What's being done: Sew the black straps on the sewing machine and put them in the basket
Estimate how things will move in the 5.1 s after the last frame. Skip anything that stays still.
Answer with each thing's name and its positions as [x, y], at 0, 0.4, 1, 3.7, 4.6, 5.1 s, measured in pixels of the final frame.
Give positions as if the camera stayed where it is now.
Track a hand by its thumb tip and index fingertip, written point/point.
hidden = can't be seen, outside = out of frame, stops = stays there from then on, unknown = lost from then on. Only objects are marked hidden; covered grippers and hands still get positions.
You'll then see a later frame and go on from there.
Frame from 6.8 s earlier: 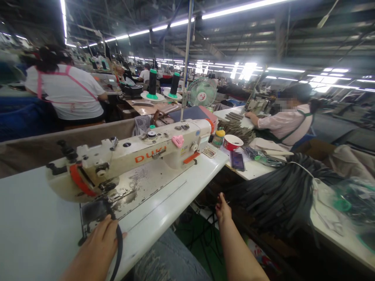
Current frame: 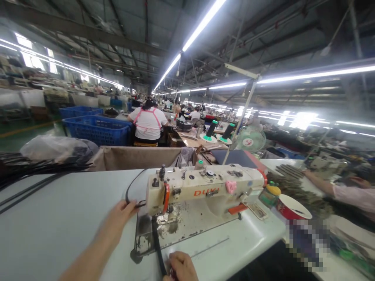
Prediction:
black strap: [130, 186] [102, 202] [78, 225] hidden hidden hidden
black strap: hidden [157, 247] [152, 248] [153, 222] [157, 254] [151, 229]
left hand: [135, 201]/[134, 204] [111, 230]/[108, 232] [75, 280]/[73, 279] unknown

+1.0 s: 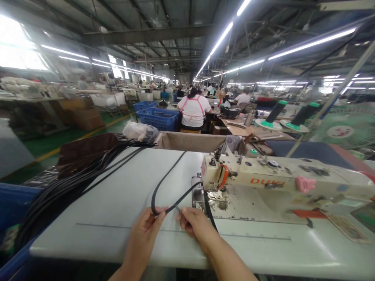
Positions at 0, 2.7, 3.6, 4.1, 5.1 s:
black strap: [210, 215] [205, 197] [211, 222] [205, 201] [201, 159]
left hand: [164, 212]/[161, 212] [20, 233]/[27, 225] [205, 220]/[210, 210] [212, 222]/[209, 204] [208, 217]/[208, 201]
right hand: [183, 202]/[178, 219] [214, 223]/[209, 208] [217, 223]/[212, 222] [217, 225]/[214, 229] [219, 229]/[214, 232]

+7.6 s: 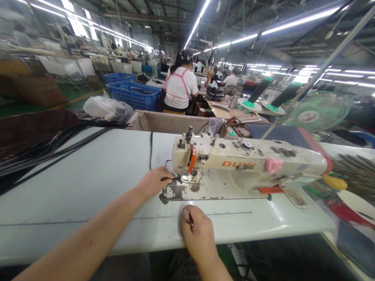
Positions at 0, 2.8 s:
black strap: [151, 150] [170, 228]
left hand: [169, 179]/[174, 179] [180, 214]/[178, 202]
right hand: [190, 217]/[184, 219] outside

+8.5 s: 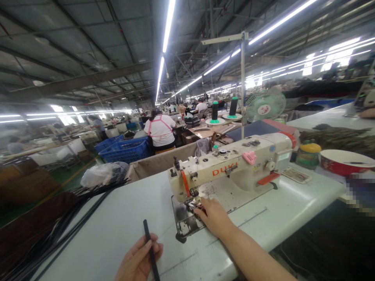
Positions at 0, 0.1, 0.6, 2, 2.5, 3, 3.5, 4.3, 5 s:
black strap: [152, 258] [152, 258] [152, 259] outside outside outside outside outside outside
left hand: [152, 240]/[154, 236] [152, 240]/[154, 236] [152, 241]/[154, 236] [157, 245]/[157, 221] [157, 245]/[157, 220] [157, 245]/[159, 223] [157, 245]/[156, 220] [158, 245]/[158, 221] [160, 250]/[159, 226]
right hand: [197, 206]/[197, 204] [199, 205]/[198, 201] [200, 203]/[198, 200] [206, 197]/[206, 197] stops

